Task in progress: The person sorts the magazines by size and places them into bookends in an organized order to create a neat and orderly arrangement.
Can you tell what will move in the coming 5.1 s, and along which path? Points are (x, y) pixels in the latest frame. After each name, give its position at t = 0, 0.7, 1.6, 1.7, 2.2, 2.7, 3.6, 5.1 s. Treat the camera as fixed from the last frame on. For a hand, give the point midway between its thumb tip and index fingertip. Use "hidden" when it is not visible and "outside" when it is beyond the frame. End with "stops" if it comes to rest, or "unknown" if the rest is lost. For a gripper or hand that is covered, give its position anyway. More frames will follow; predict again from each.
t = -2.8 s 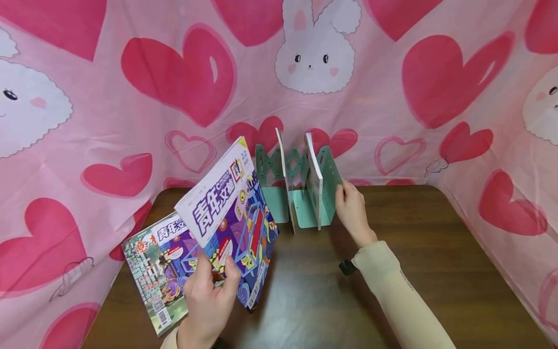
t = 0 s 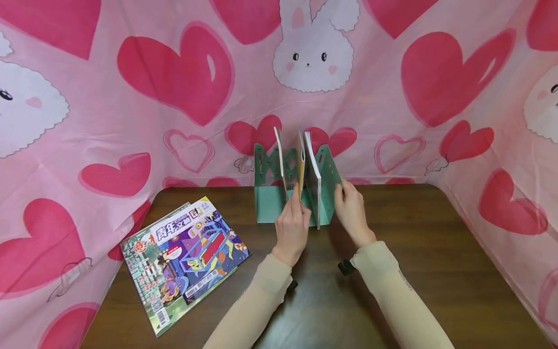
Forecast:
purple illustrated magazine: (302, 176) (302, 167) (296, 171) (294, 171) (288, 176) (287, 183) stops
left hand: (301, 195) (303, 187) (301, 192) (300, 192) (297, 195) (291, 202) (239, 225) (167, 264)

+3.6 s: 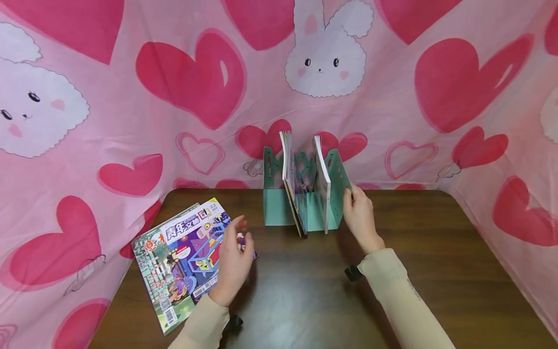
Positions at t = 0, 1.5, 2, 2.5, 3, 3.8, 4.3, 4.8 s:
left hand: (247, 228) (176, 263) (177, 261) (179, 260) (177, 258) (181, 252) (179, 246) (179, 245)

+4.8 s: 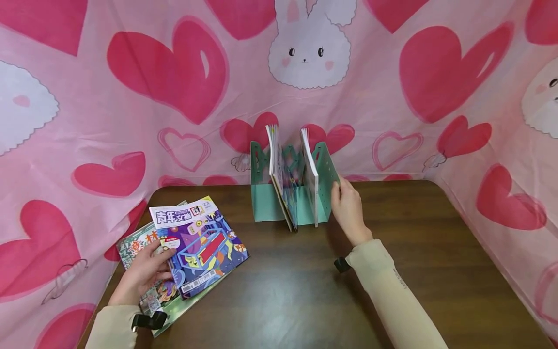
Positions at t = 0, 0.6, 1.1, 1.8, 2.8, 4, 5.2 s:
purple illustrated magazine: (200, 245) (196, 236) (194, 224) (208, 219) (262, 216) (282, 183) (301, 159)
left hand: (168, 246) (167, 235) (175, 233) (192, 249) (246, 243) (276, 198) (297, 182)

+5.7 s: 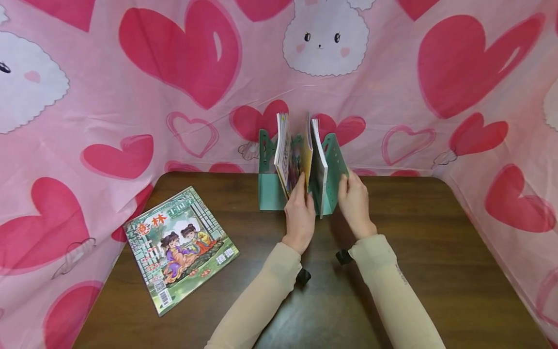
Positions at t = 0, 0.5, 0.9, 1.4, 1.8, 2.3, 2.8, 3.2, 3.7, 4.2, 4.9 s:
purple illustrated magazine: (306, 162) (302, 161) (296, 164) (298, 164) (294, 167) (293, 173) stops
left hand: (308, 183) (306, 186) (303, 189) (303, 186) (301, 193) (295, 198) (285, 205) (265, 208) (232, 214) (187, 225) (142, 254)

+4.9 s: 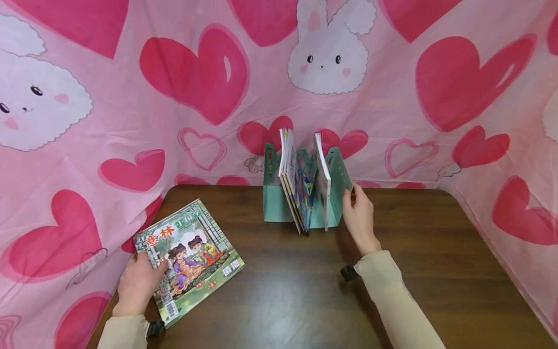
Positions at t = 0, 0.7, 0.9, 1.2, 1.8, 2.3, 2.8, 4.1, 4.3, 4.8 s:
green magazine with two cartoon girls: (187, 259) (189, 259) (189, 259) (190, 258) (197, 256) (204, 249) (210, 233) (255, 204) (257, 197) (264, 182)
left hand: (150, 264) (148, 270) (147, 268) (149, 264) (161, 259) (173, 247) (183, 244) (238, 234) (242, 227) (256, 207)

